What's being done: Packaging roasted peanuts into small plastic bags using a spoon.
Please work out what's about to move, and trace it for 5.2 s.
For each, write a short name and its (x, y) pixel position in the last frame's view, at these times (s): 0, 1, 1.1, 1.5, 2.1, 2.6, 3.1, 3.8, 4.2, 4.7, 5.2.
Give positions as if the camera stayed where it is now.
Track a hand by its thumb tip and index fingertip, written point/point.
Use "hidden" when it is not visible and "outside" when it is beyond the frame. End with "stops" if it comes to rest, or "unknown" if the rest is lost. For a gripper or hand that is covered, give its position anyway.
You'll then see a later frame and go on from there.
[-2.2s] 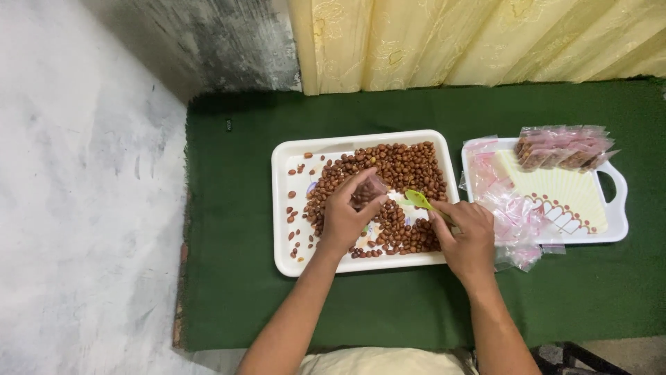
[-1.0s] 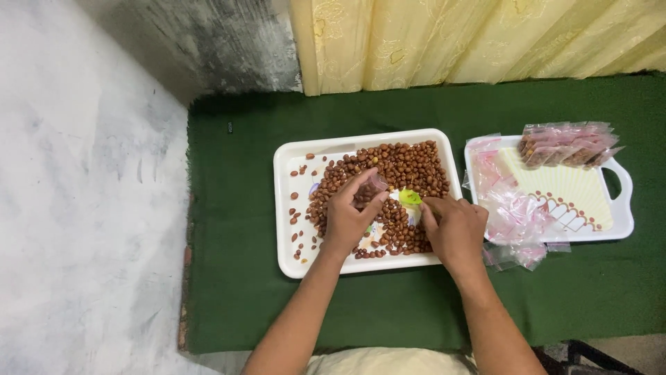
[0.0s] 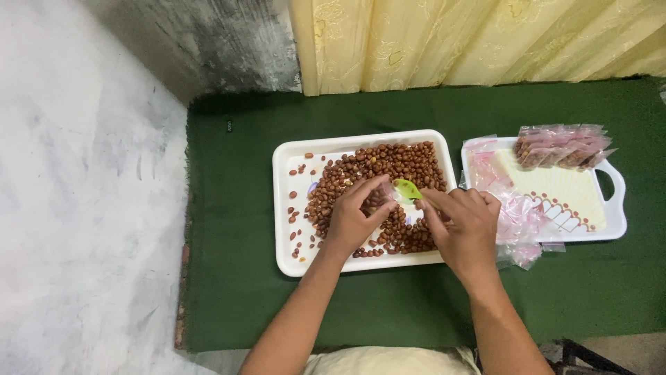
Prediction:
lime green plastic spoon: (412, 192) (419, 208) stops
small plastic bag of peanuts: (380, 196) (379, 196) (380, 196) (386, 204) (389, 203) (391, 205) (390, 210) (395, 205) (397, 202) (585, 174) (594, 160)
left hand: (395, 203)/(388, 175) (395, 201)/(388, 172) (396, 202)/(391, 173) (398, 215)/(400, 181) (396, 207)/(398, 179) (402, 208)/(405, 191) (398, 205)/(402, 202) (402, 210)/(400, 189) (402, 208)/(399, 187) (399, 204)/(398, 185) (395, 197)/(395, 180)
right hand: (424, 204)/(419, 194) (420, 207)/(419, 192) (409, 203)/(409, 185) (403, 205)/(395, 201) (409, 203)/(408, 199) (408, 207)/(410, 200) (406, 208)/(406, 206) (418, 204)/(416, 201) (416, 205)/(415, 199) (574, 173)/(575, 168) (603, 163)/(594, 157)

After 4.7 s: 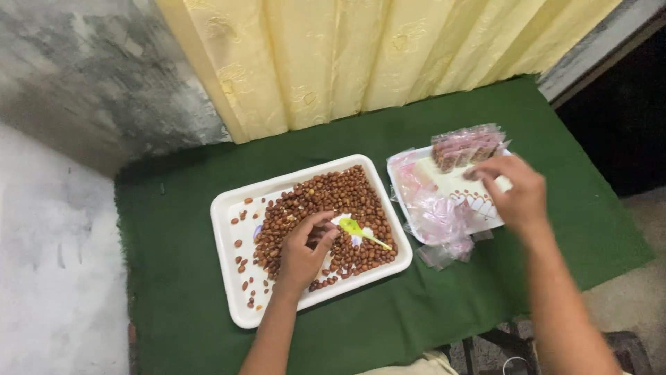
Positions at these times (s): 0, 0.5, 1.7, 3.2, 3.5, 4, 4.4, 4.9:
small plastic bag of peanuts: (481, 174) (494, 158) stops
empty clear plastic bag: hidden hidden hidden (474, 210) (378, 223) (355, 228) (352, 228) (347, 239)
left hand: (336, 232)/(332, 214) (331, 226)/(329, 210) (324, 224)/(323, 211) (332, 229)/(333, 216) (334, 227)/(334, 213) (336, 228)/(330, 206) (340, 236)/(331, 210) (354, 250)/(351, 217)
right hand: (475, 173)/(474, 170) (503, 159)/(495, 155) (500, 161)/(494, 144) (469, 224)/(475, 192) (381, 235)/(385, 195) (359, 232)/(363, 200) (357, 233)/(362, 201) (351, 240)/(357, 204)

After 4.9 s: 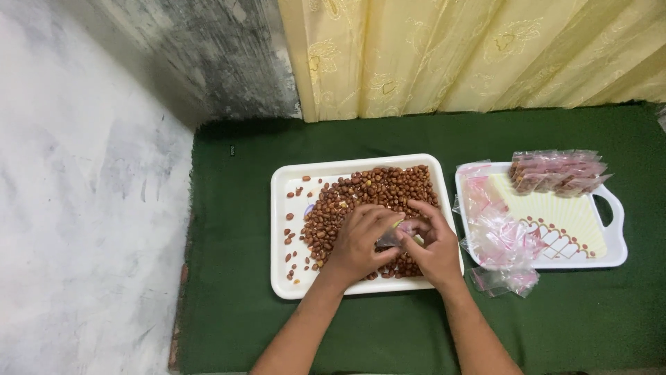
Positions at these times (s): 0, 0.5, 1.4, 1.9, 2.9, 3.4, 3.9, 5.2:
empty clear plastic bag: (393, 235) (387, 232) (384, 226) (387, 229) (384, 225) (400, 223) (390, 227) (395, 227)
left hand: (398, 248)/(403, 214) (397, 243)/(400, 215) (396, 234)/(393, 209) (400, 238)/(398, 214) (388, 229)/(390, 207) (381, 220)/(381, 200) (400, 236)/(399, 210) (382, 222)/(383, 199)
right hand: (397, 238)/(411, 204) (395, 236)/(407, 205) (400, 232)/(398, 225) (393, 238)/(391, 230) (395, 236)/(394, 230) (412, 225)/(411, 223) (402, 235)/(395, 226) (413, 228)/(399, 229)

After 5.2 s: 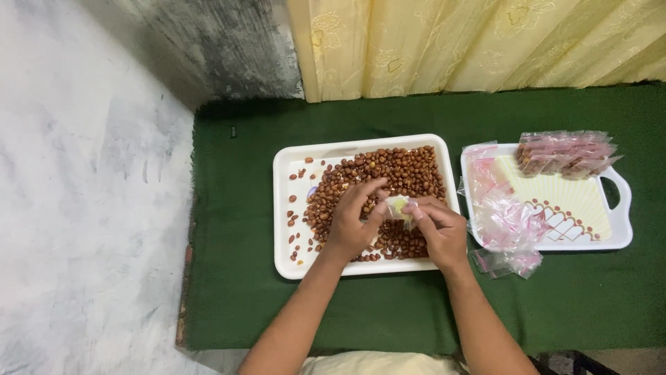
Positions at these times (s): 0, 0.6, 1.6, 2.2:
empty clear plastic bag: (399, 208) (400, 206) (396, 211) (380, 204)
left hand: (385, 203)/(387, 179) (383, 204)/(383, 179) (405, 223)/(405, 199) (396, 211)/(386, 184)
right hand: (417, 209)/(403, 210) (421, 206)/(408, 207) (410, 213)/(396, 210) (417, 209)/(412, 199)

